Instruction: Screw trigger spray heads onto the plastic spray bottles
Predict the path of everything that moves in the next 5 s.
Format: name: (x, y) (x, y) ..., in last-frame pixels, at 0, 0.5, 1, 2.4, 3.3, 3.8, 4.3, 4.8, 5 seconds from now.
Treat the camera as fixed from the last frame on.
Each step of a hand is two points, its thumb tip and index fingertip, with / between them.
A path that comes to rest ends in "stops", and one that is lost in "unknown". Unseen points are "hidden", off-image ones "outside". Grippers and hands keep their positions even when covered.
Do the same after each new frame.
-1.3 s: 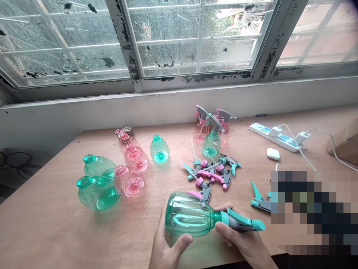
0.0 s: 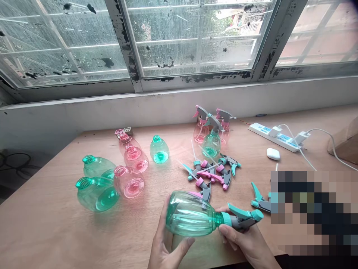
left hand: (191, 231)/(170, 198) (192, 228)/(178, 197) (194, 231)/(177, 197) (194, 228)/(177, 197) (193, 230)/(175, 197) (191, 225)/(176, 194) (192, 225)/(179, 198) (190, 224)/(179, 199) (193, 226)/(180, 197)
right hand: (218, 224)/(216, 215) (220, 217)/(217, 217) (220, 218)/(216, 213) (218, 220)/(216, 211) (217, 220)/(216, 211) (220, 215)/(217, 215) (219, 215)/(217, 213) (218, 218)/(216, 211) (219, 215)/(218, 210)

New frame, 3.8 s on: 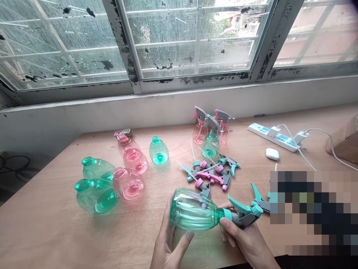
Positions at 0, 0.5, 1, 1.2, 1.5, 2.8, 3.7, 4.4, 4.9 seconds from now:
left hand: (191, 227)/(175, 196) (192, 226)/(179, 199) (189, 225)/(179, 200) (192, 227)/(180, 199) (192, 232)/(177, 199) (191, 228)/(177, 197) (191, 229)/(178, 199) (192, 228)/(183, 202) (186, 232)/(171, 197)
right hand: (219, 216)/(217, 216) (219, 216)/(216, 214) (217, 219)/(216, 212) (219, 216)/(217, 211) (217, 221)/(216, 213) (217, 219)/(217, 215) (218, 217)/(217, 210) (217, 222)/(216, 215) (217, 223)/(216, 221)

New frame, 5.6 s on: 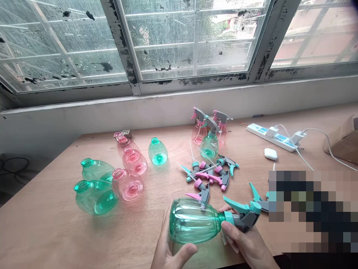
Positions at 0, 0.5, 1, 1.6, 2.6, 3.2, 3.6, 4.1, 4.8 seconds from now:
left hand: (192, 242)/(176, 199) (194, 249)/(171, 200) (194, 245)/(172, 201) (197, 247)/(172, 199) (196, 236)/(178, 199) (195, 236)/(175, 198) (193, 235)/(185, 201) (195, 248)/(175, 199) (191, 243)/(177, 198)
right hand: (221, 220)/(217, 217) (223, 219)/(220, 215) (225, 217)/(222, 214) (225, 219)/(222, 215) (226, 217)/(225, 212) (224, 219)/(223, 213) (222, 221)/(220, 213) (223, 222)/(219, 214) (222, 222)/(217, 215)

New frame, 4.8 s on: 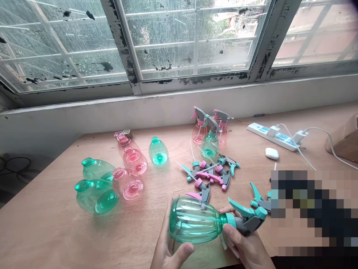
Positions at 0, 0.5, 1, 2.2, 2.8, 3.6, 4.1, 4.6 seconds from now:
left hand: (191, 242)/(177, 198) (196, 242)/(175, 198) (195, 239)/(174, 198) (198, 245)/(176, 198) (197, 243)/(177, 198) (196, 241)/(174, 199) (196, 241)/(176, 198) (194, 251)/(175, 198)
right hand: (223, 221)/(217, 214) (225, 219)/(223, 213) (225, 219)/(224, 212) (228, 217)/(224, 213) (227, 217)/(225, 212) (228, 218)/(225, 213) (227, 218)/(225, 213) (225, 221)/(220, 215)

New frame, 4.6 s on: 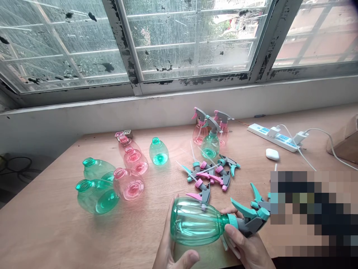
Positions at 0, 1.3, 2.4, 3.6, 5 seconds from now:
green plastic bottle: (197, 222) (196, 220) (197, 216) stops
left hand: (194, 251)/(176, 198) (195, 247)/(181, 200) (194, 235)/(179, 199) (191, 231)/(177, 199) (188, 234)/(177, 198)

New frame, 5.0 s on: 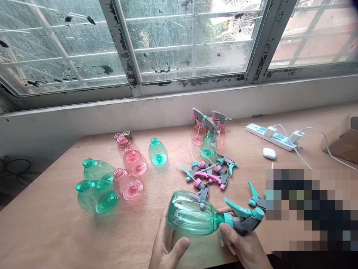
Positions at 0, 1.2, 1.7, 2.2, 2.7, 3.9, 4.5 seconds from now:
left hand: (186, 232)/(176, 198) (189, 230)/(175, 198) (191, 229)/(180, 200) (187, 228)/(176, 198) (185, 227)/(174, 198) (186, 227)/(174, 206) (183, 222)/(174, 205)
right hand: (218, 222)/(214, 216) (222, 219)/(216, 213) (221, 219)/(216, 211) (220, 220)/(214, 218) (214, 224)/(215, 223) (221, 220)/(216, 214) (224, 218)/(218, 213)

